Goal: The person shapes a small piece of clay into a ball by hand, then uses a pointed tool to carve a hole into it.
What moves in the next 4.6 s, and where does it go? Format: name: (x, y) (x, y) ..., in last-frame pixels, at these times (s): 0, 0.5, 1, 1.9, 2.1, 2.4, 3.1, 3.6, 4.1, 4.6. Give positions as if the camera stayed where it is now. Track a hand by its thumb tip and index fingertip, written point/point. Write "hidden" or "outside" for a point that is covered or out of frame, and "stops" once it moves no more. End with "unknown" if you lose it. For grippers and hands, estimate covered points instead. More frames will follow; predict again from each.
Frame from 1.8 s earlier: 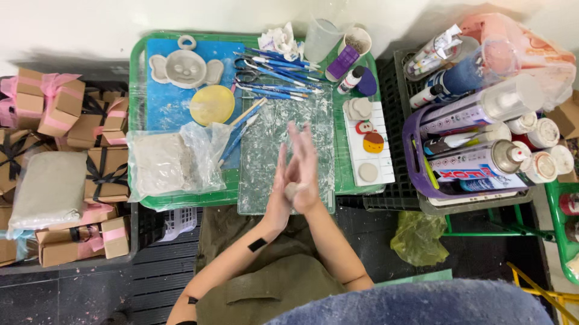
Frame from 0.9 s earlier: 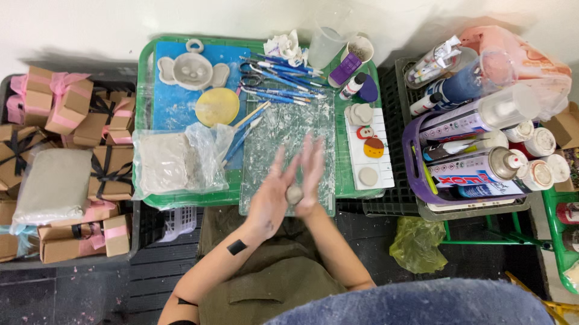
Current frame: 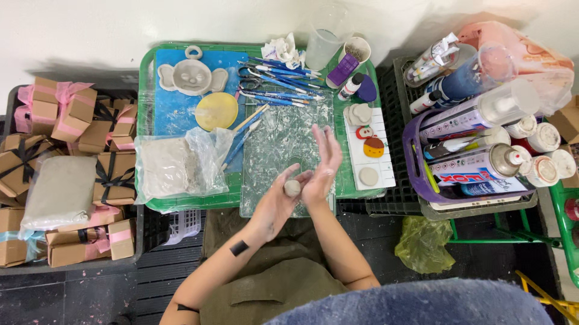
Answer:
small grey clay ball: (292, 188) hidden hidden (296, 187) (287, 189) (276, 192) (270, 187) (265, 184) (283, 174) (287, 183)
left hand: (278, 174)/(297, 164) (266, 165)/(270, 190) (261, 176)/(275, 159) (297, 192)/(305, 173) (276, 179)/(287, 164) (265, 172)/(279, 178) (277, 187)/(287, 174) (255, 165)/(264, 186) (283, 183)/(281, 163) (287, 192)/(285, 175)
right hand: (328, 170)/(322, 131) (341, 167)/(330, 153) (328, 164)/(317, 181) (305, 171)/(291, 175) (321, 172)/(308, 199) (307, 195)/(288, 179) (318, 172)/(308, 196) (317, 174)/(301, 166) (289, 185)/(288, 166) (293, 188)/(292, 177)

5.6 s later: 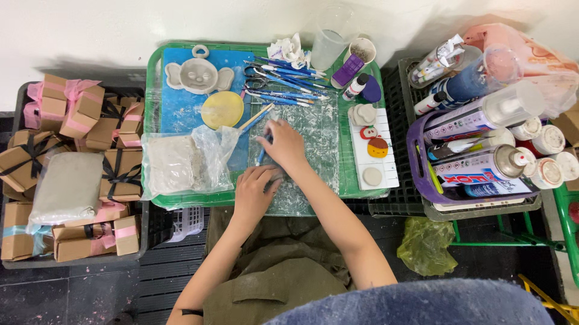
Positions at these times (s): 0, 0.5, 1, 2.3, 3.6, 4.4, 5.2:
blue sculpting tool with white tips: (263, 150) (326, 157) (298, 181) (293, 177) (306, 171) (313, 168) (313, 168)
left hand: (279, 183)/(276, 172) (277, 181)/(273, 167) (278, 182)/(273, 167) (277, 183)/(271, 169) (221, 174)/(223, 166) (208, 184)/(194, 161) (177, 176)/(164, 169)
right hand: (258, 140)/(269, 136) (315, 152)/(314, 143) (296, 182)/(293, 175) (291, 179)/(290, 175) (305, 175)/(300, 168) (228, 155)/(228, 145) (197, 162)/(200, 157)

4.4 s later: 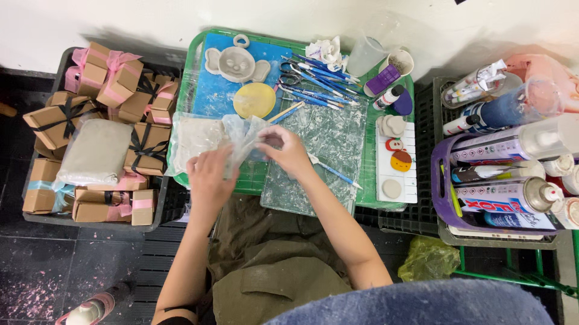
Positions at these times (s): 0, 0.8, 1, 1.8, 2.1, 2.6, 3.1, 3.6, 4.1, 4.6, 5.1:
small grey clay ball: (297, 171) (297, 171) (297, 171) (326, 179) (343, 184) (305, 198) (304, 195) (304, 193) hidden hidden hidden
clay block in open clear plastic bag: (212, 144) (211, 143) (213, 144) (228, 144) stops
left hand: (235, 170)/(228, 145) (207, 157)/(195, 149) (211, 157)/(199, 146) (281, 173)/(278, 156) (298, 182)/(302, 169) (298, 166)/(323, 167) (296, 173)/(318, 159) (287, 169)/(302, 154) (269, 152)/(304, 142) (278, 153)/(302, 129) (279, 178)/(310, 145)
right hand: (258, 146)/(259, 136) (225, 147)/(228, 143) (230, 152)/(226, 139) (332, 182)/(323, 171) (356, 179)/(341, 177) (302, 199)/(307, 168) (308, 215)/(312, 166) (305, 208)/(307, 151) (270, 201)/(273, 172) (279, 220)/(279, 170) (277, 193)/(279, 149)

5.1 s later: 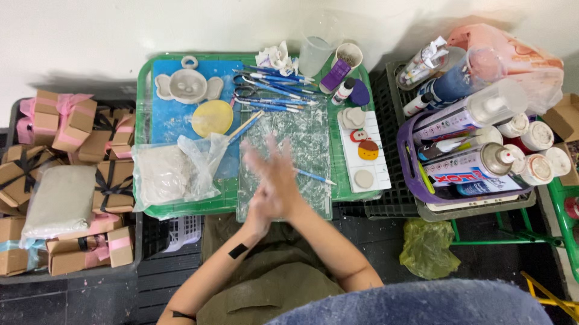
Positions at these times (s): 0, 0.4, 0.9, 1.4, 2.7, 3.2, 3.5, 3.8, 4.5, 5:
left hand: (238, 191)/(264, 152) (260, 193)/(274, 157) (257, 167)/(277, 152) (244, 154)/(274, 139) (237, 160)/(271, 140) (246, 176)/(251, 141) (241, 156)/(272, 142) (238, 163)/(277, 158) (249, 194)/(272, 152) (271, 172)/(285, 162)
right hand: (241, 206)/(236, 161) (259, 191)/(263, 146) (277, 200)/(275, 149) (250, 228)/(250, 181) (259, 251)/(250, 195) (230, 262)/(221, 208) (256, 219)/(258, 155) (267, 199)/(273, 146) (246, 233)/(228, 181) (274, 175)/(278, 129)

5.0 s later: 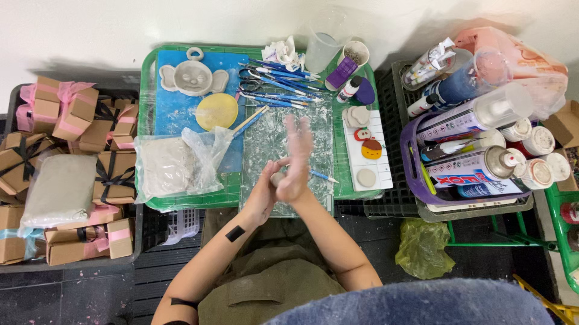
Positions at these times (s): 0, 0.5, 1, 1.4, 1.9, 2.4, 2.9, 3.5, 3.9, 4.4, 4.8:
small grey clay ball: (278, 180) (273, 173) (293, 192) (284, 191) hidden hidden hidden (295, 174) (301, 164) (301, 168) (301, 171)
blue sculpting tool with white tips: (313, 173) (313, 173) (313, 173) (313, 173) (289, 148) (271, 140) stops
left hand: (273, 170)/(287, 160) (273, 166)/(283, 163) (268, 179)/(277, 146) (238, 156)/(261, 132) (267, 156)/(267, 152) (253, 149)/(250, 145) (252, 152)/(248, 146) (252, 152)/(248, 147) (253, 153)/(249, 148) stops
right hand: (277, 173)/(281, 126) (329, 162)/(324, 143) (308, 166)/(297, 148) (275, 182)/(276, 164) (312, 177)/(318, 154) (282, 168)/(288, 138) (273, 155)/(288, 125) (297, 151)/(299, 124) (295, 184)/(298, 165) (283, 187)/(280, 175) (296, 175)/(301, 163)

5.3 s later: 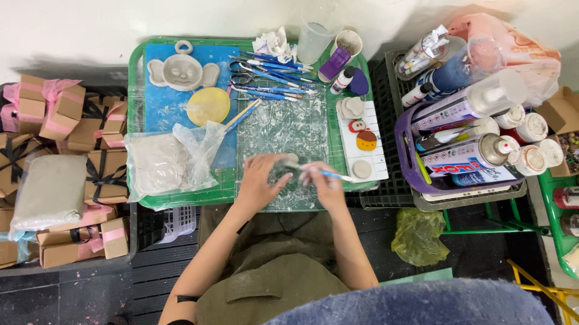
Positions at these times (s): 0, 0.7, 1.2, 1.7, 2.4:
small grey clay ball: (290, 160) (287, 166) (285, 165) stops
blue sculpting tool with white tips: (324, 172) (316, 187) (312, 186) (312, 185) (304, 191)
right hand: (311, 169)/(302, 168) (306, 180)/(311, 179) (302, 178)/(305, 178) (300, 177)/(306, 178) (296, 184)/(301, 181)

